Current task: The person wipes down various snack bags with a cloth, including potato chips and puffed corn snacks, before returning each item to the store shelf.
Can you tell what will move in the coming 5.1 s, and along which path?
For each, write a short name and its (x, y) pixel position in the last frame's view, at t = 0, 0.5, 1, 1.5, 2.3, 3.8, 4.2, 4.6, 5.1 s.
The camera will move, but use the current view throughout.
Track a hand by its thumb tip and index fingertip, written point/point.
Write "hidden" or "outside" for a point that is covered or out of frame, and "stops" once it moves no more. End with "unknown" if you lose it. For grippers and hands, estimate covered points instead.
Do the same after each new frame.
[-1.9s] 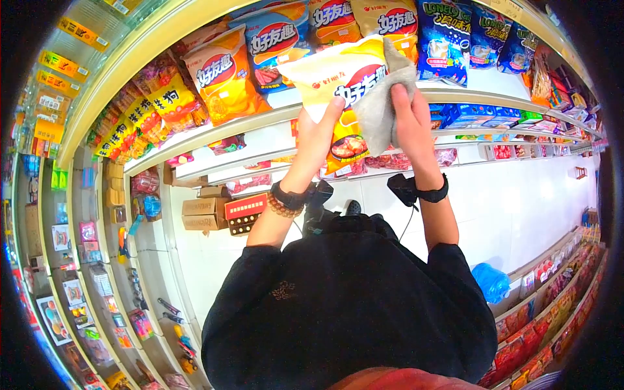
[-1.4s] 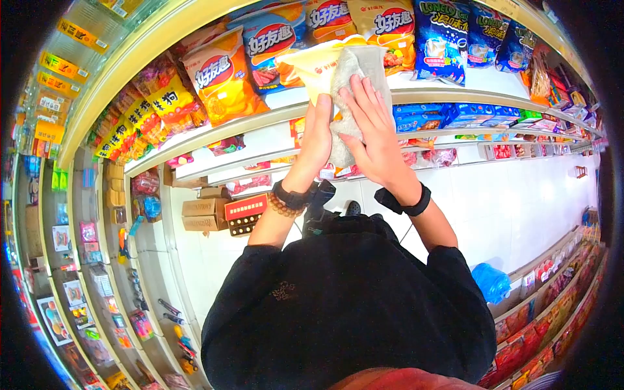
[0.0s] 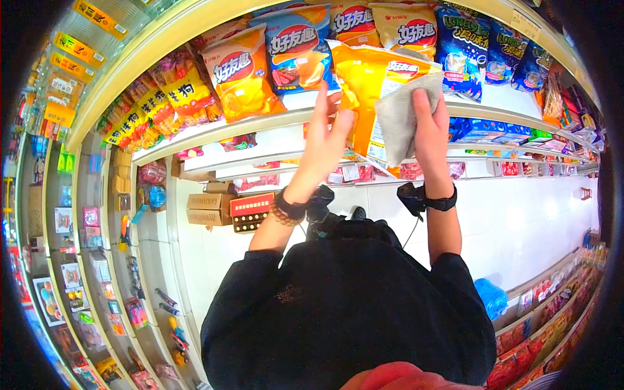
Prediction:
yellow potato chip bag: (375, 102) (366, 109) (333, 77) (360, 110) (362, 104) (313, 72) (335, 93) (321, 66) (351, 83)
grey cloth: (402, 117) (402, 121) (381, 153) (395, 127) (402, 125) (349, 128) (369, 88) (357, 108) (385, 93)
left hand: (351, 114)/(325, 87) (355, 113)/(339, 86) (320, 82)/(305, 67) (347, 112)/(337, 90) (348, 110)/(336, 91) (304, 90)/(290, 78) (350, 114)/(330, 85) (312, 88)/(287, 69) (342, 107)/(321, 77)
right hand: (415, 92)/(417, 77) (406, 95)/(405, 79) (384, 137)/(383, 112) (400, 96)/(398, 78) (412, 107)/(406, 97) (366, 167)/(339, 138) (379, 121)/(360, 77) (374, 149)/(348, 113) (389, 103)/(384, 67)

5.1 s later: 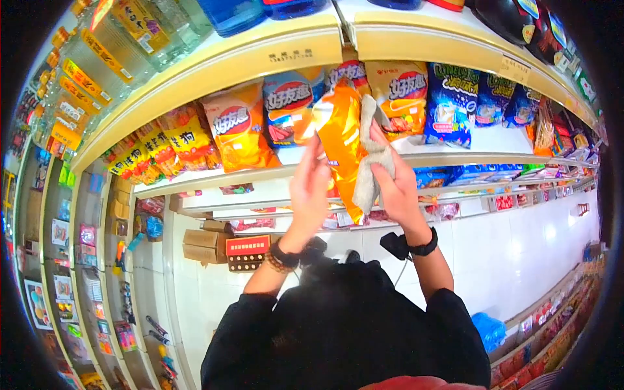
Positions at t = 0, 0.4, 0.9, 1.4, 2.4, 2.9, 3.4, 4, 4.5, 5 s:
yellow potato chip bag: (341, 144) (349, 160) (351, 148) (361, 155) (350, 109) stops
blue potato chip bag: (292, 103) (292, 103) (292, 103) (292, 103) (292, 103) (292, 103) (292, 103) (292, 103) (274, 105) (287, 120)
grey cloth: (371, 158) (401, 177) (417, 141) (406, 169) (409, 172) (353, 168) (349, 160) stops
left hand: (331, 171)/(312, 141) (340, 173)/(327, 138) (348, 160)/(340, 146) (345, 161)/(346, 149) (348, 115)/(317, 93) (339, 125)/(315, 101) (262, 152)/(246, 129) (302, 140)/(267, 117) (296, 135)/(278, 110) (292, 157)/(267, 119)
right hand: (375, 167)/(371, 132) (400, 165)/(388, 147) (428, 141)/(418, 127) (406, 159)/(399, 146) (426, 160)/(424, 148) (358, 150)/(357, 136) (354, 142)/(352, 132) stops

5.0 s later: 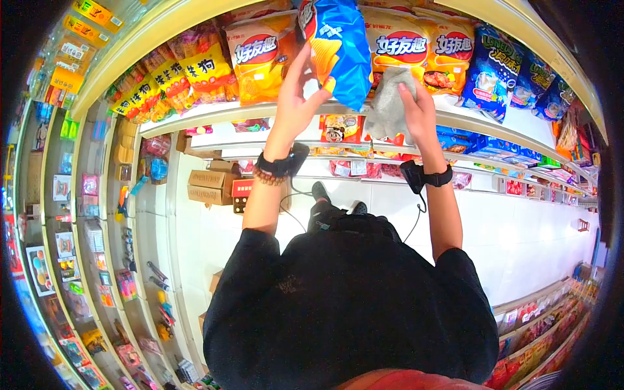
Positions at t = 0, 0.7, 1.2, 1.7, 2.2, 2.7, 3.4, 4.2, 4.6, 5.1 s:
blue potato chip bag: (338, 47) (357, 94) (361, 84) (373, 101) (370, 92) (369, 97) (374, 119) (369, 116) (355, 100) (383, 92)
grey cloth: (390, 105) (438, 110) (398, 102) (404, 99) (400, 109) (407, 100) (427, 109) (429, 133) (416, 126) (391, 128)
left hand: (333, 89)/(308, 46) (306, 111)/(350, 97) (355, 109)/(370, 91) (348, 107)/(378, 92) (354, 92)/(388, 84) (366, 118)/(377, 91) (350, 129)/(371, 115) (334, 118)/(360, 112) (341, 112)/(353, 93) (381, 134)/(349, 76)
right hand: (401, 87)/(397, 79) (458, 102)/(439, 92) (387, 147)/(386, 100) (397, 121)/(400, 71) (396, 136)/(397, 88) (397, 115)/(405, 68) (429, 104)/(429, 66) (447, 116)/(430, 106) (433, 122)/(417, 114) (384, 120)/(399, 82)

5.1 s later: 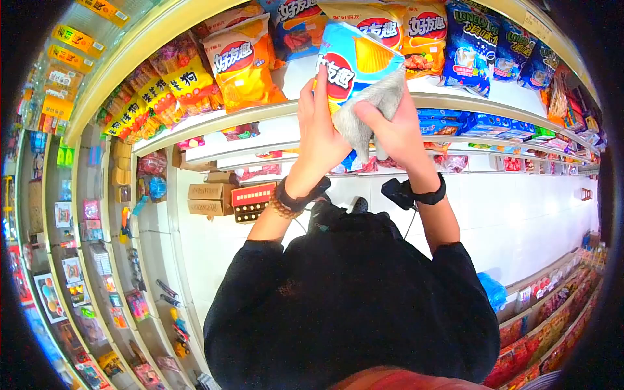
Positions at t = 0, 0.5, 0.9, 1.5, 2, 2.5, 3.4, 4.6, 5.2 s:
blue potato chip bag: (356, 78) (364, 92) (360, 95) (371, 99) (362, 98) (337, 78) (352, 107) stops
grey cloth: (369, 112) (403, 116) (413, 104) (419, 101) (401, 108) (388, 130) (396, 112) (389, 121) (393, 122)
left hand: (362, 121)/(321, 68) (344, 116)/(319, 65) (356, 115)/(341, 85) (364, 112)/(346, 87) (355, 91)/(333, 73) (321, 68)/(305, 58) (346, 94)/(328, 77) (344, 100)/(319, 82) (349, 105)/(329, 84)
right hand: (359, 105)/(370, 66) (391, 94)/(395, 81) (416, 75)/(410, 70) (405, 76)/(409, 64) (386, 95)/(391, 76) (376, 131)/(380, 107) (380, 106)/(388, 76) (373, 115)/(380, 89) (378, 112)/(386, 93)

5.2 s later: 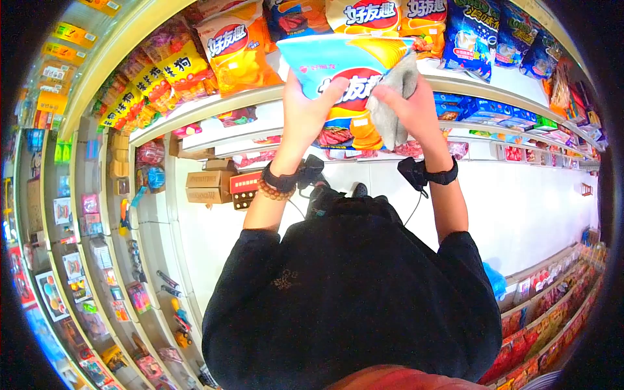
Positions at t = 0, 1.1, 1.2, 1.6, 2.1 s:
blue potato chip bag: (346, 90) (272, 22) (276, 25) (278, 28) (289, 23)
grey cloth: (392, 101) (383, 80) (379, 82) (354, 91) (361, 96)
left hand: (345, 83)/(325, 62) (265, 9)/(232, 1) (275, 13)/(235, 5) (309, 69)/(311, 44) (310, 66)/(320, 45)
right hand: (376, 90)/(384, 72) (388, 69)/(396, 65) (382, 70)/(393, 65) (357, 82)/(369, 75) (363, 87)/(372, 79)

